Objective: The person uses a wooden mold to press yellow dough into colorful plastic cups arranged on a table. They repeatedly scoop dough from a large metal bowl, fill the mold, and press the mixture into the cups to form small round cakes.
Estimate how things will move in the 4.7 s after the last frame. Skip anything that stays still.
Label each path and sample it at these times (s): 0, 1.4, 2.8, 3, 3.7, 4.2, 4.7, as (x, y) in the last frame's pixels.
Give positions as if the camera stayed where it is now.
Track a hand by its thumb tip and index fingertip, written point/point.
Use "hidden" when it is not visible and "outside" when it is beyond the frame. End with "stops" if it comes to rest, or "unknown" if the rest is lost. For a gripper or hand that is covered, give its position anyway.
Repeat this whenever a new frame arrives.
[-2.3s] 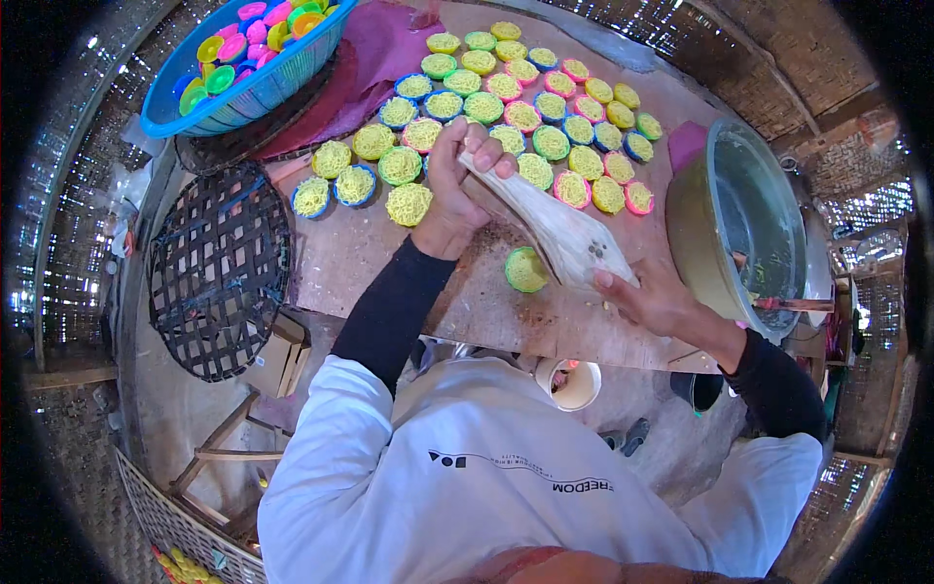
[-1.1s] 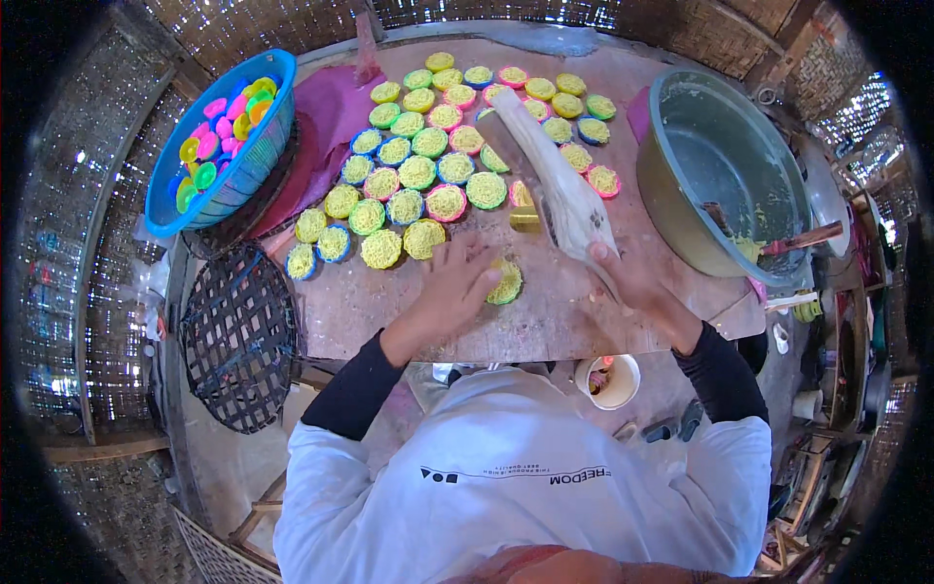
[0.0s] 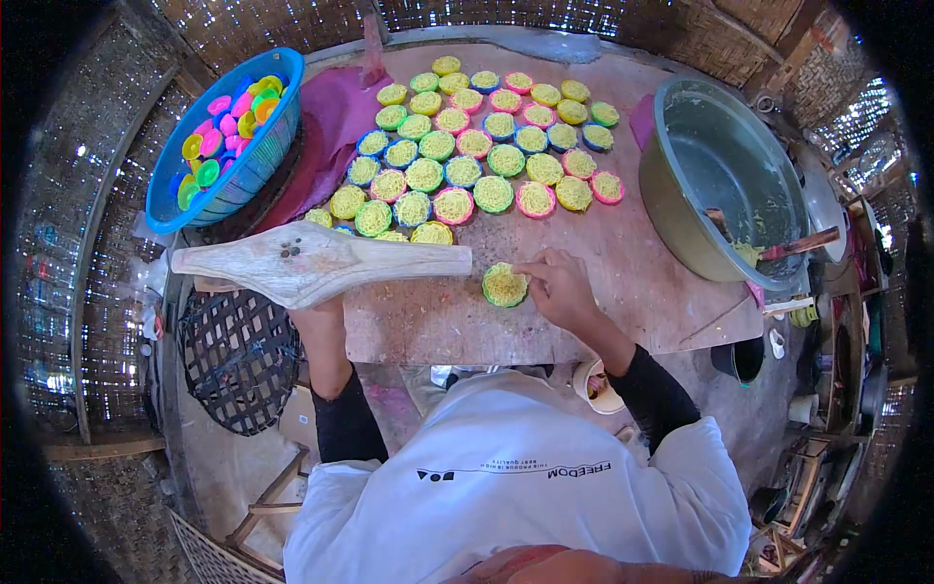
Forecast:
pale wooden press handle with white plunger: (299, 260) (296, 253) (256, 295) (305, 315) (382, 350) (226, 331) (231, 285)
wooden press base with brass barrel: hidden (293, 286) (248, 328) (242, 333) (226, 348) (216, 356) (225, 309)
green cup of dough: (505, 285) (505, 285) (506, 290) (537, 146) hidden hidden hidden
left hand: (334, 268)/(313, 252) (326, 260)/(299, 244) (289, 297)/(264, 283) (325, 319)/(302, 304) (415, 339)/(399, 322) (243, 334)/(230, 326) (213, 296)/(189, 285)
right hand: (538, 280)/(524, 267) (549, 294)/(535, 284) (519, 311)/(498, 250) (538, 168)/(539, 111) (545, 70)/(554, 45) (317, 101)/(302, 82) (251, 136)/(234, 98)

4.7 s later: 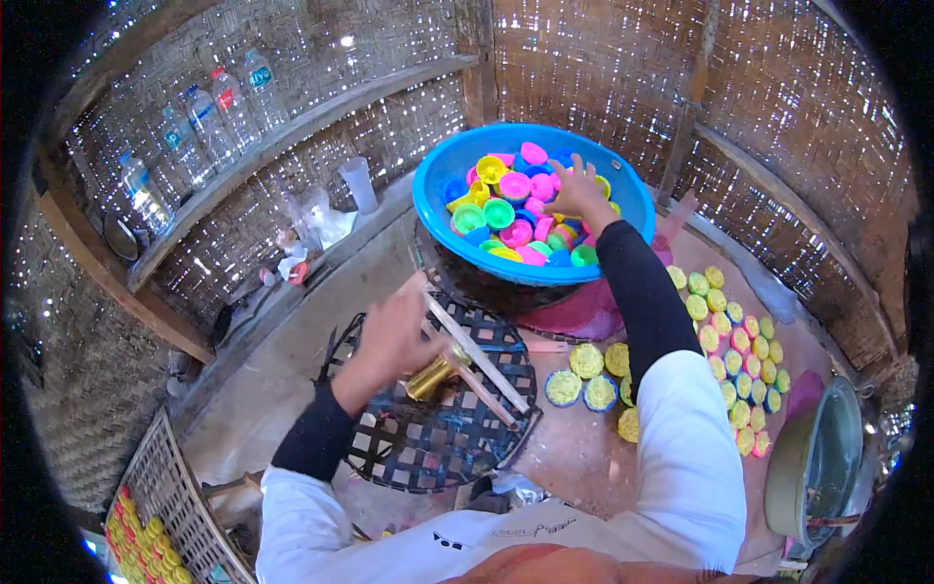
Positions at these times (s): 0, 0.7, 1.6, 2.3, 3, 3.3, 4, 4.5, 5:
yellow plastic cup: hidden hidden (704, 364) (691, 474) (697, 480) stops
green plastic cup: hidden hidden (737, 432) (695, 496) (695, 496) (695, 496) (695, 496) (695, 496) (710, 479)
pink plastic cup: hidden hidden (741, 423) (713, 483) (733, 485) stops
green plastic cup: hidden hidden (629, 464) (621, 516) (646, 528) (708, 471) (720, 463) stops
blue plastic cup: hidden hidden (653, 428) (643, 499) (628, 515) (620, 530) (653, 529) (715, 518) (715, 518)
green plastic cup: hidden hidden hidden hidden (651, 490) (655, 485) (649, 491) (664, 471) (616, 463)
blue plastic cup: hidden hidden (734, 437) hidden hidden hidden hidden hidden (698, 480)
left hand: (445, 342)/(419, 306) (481, 252)/(477, 218) (641, 445)/(684, 395) (629, 506)/(672, 491) (650, 509)/(650, 470) (654, 496)/(660, 459) (636, 484)/(622, 476) (655, 454)/(650, 452) (606, 445)/(601, 445)
right hand: (548, 212)/(553, 161) (519, 234)/(494, 206) (714, 446)/(745, 402) (697, 494)/(720, 469) (653, 519)/(651, 511) (717, 466)/(719, 461) (661, 529)/(659, 530) (713, 492)/(715, 491) (716, 470)/(717, 470)

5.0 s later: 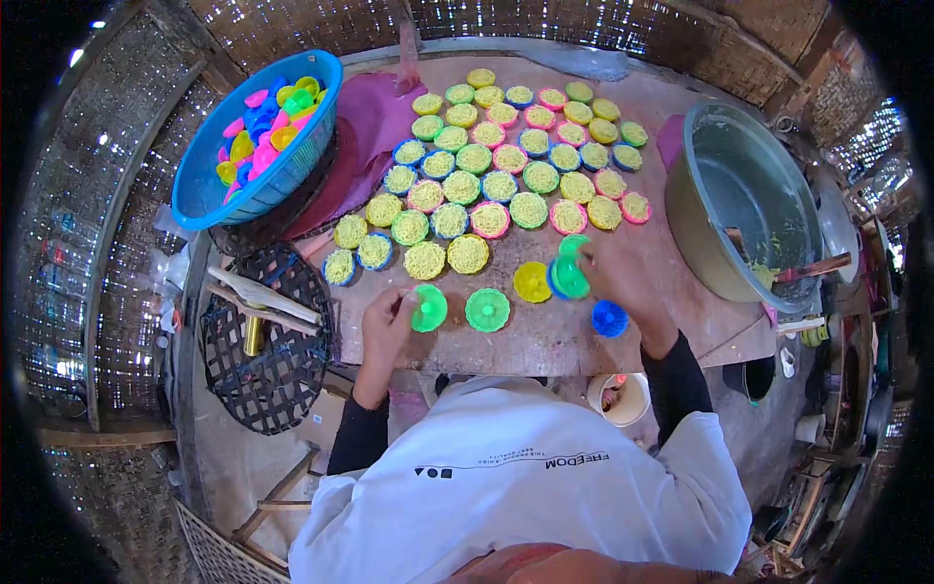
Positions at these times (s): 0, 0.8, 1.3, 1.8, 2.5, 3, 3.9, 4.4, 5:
pale wooden press handle with white plunger: (263, 293) (263, 293) (263, 293) (263, 293) (263, 293) (268, 289) (568, 258) (712, 326) (659, 194)
wooden press base with brass barrel: (257, 315) (257, 315) (257, 315) (257, 315) (257, 316) (264, 310) (522, 256) (585, 286) (560, 300)
green plastic cup: (571, 274) (566, 310) (564, 323) stops
green plastic cup: (426, 308) (378, 298) (396, 303) (405, 302) stops
blue plastic cup: (555, 282) (511, 255) stops
green plastic cup: (487, 310) (487, 310) (485, 309) (508, 306) (639, 301) (647, 297) stops
left hand: (414, 296)/(416, 298) (365, 293)/(360, 298) (382, 295)/(378, 292) (365, 298)/(361, 287) (270, 336)/(239, 324) (264, 311)/(250, 312) (517, 261)/(521, 229) (578, 338)/(589, 295) (666, 247)/(638, 217)
right hand: (581, 261)/(587, 261) (577, 290)/(581, 287) (496, 302)/(503, 293) (519, 288)/(522, 283) (658, 297)/(661, 292) (596, 288)/(596, 282) (590, 90)/(566, 100) (706, 353)/(722, 310) (748, 190)/(733, 188)

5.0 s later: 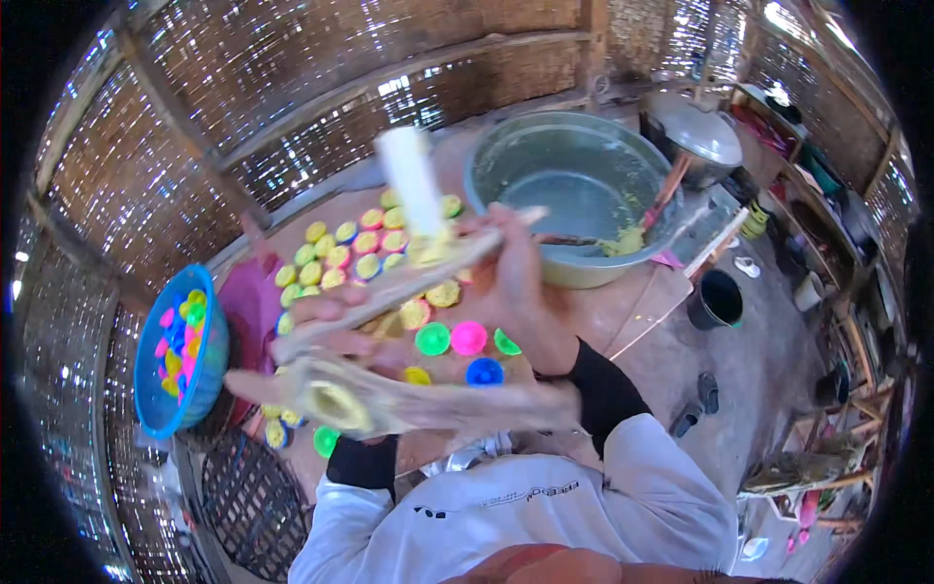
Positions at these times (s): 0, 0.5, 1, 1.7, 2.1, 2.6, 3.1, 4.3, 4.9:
pale wooden press handle with white plunger: (416, 274) (388, 196) (537, 170) (550, 184) (553, 187) (542, 167) (550, 154) (581, 140) (468, 265)
wooden press base with brass barrel: (347, 400) (322, 305) (511, 213) (556, 229) (550, 224) (533, 196) (570, 190) (550, 130) (332, 231)
narrow dough spatula: (566, 239) (561, 249) hidden hidden (634, 262) (645, 235) (682, 192) (635, 204) (673, 230)
left hand: (381, 332)/(340, 329) (334, 229)/(313, 233) (535, 197)/(503, 179) (565, 209)/(531, 181) (579, 207)/(556, 174) (563, 192)/(540, 161) (590, 195)/(581, 167) (544, 128)/(540, 121) (388, 253)/(360, 224)
right hand: (505, 205)/(486, 217) (557, 235)/(564, 254) (643, 216)/(623, 209) (660, 239)/(658, 240) (664, 252)/(666, 252) (680, 228)/(678, 230) (727, 203)/(721, 189) (669, 242)/(669, 225) (531, 224)/(517, 224)

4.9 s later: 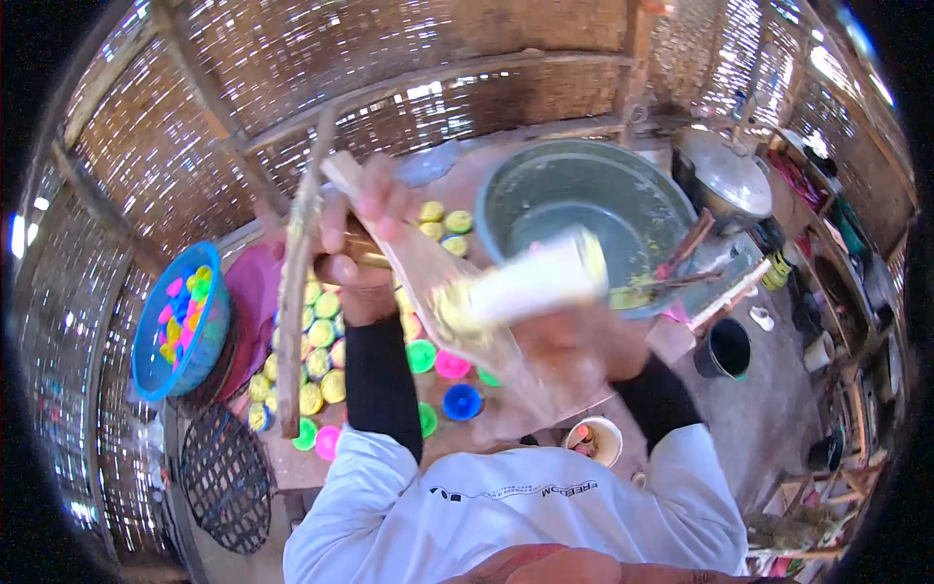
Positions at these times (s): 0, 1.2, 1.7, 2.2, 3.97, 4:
pale wooden press handle with white plunger: (445, 299) (319, 368) (310, 397) (249, 393) (271, 414) (270, 415)
wooden press base with brass barrel: (304, 255) (326, 400) (302, 426) (257, 424) (263, 433) (263, 433)
left hand: (356, 285)/(332, 251) (347, 428)/(325, 416) (347, 435)/(313, 399) (162, 421)/(165, 371) (205, 419)/(216, 430) (203, 419)/(215, 430)
right hand: (523, 262)/(511, 259) (342, 440)/(316, 351) (319, 444)/(309, 384) (284, 377)/(314, 403) (290, 410)/(350, 393) (290, 411)/(350, 392)

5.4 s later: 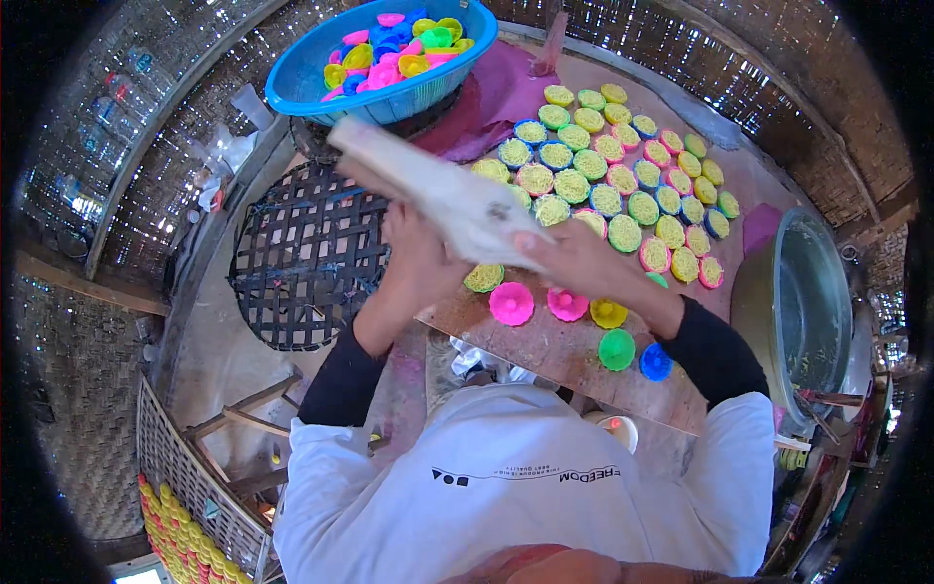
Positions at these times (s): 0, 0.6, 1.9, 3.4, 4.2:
pale wooden press handle with white plunger: (474, 212) (328, 237) (304, 255) (324, 251) (595, 322)
wooden press base with brass barrel: (430, 216) (309, 270) (301, 289) (318, 287) (527, 272)
left hand: (474, 248)/(455, 202) (363, 246)/(341, 224) (333, 262)/(312, 245) (353, 261)/(322, 240) (574, 295)/(591, 248)
right hand: (518, 242)/(546, 276) (512, 260)/(504, 248) (480, 232)/(468, 217) (476, 248)/(475, 239) (713, 133)/(686, 152)

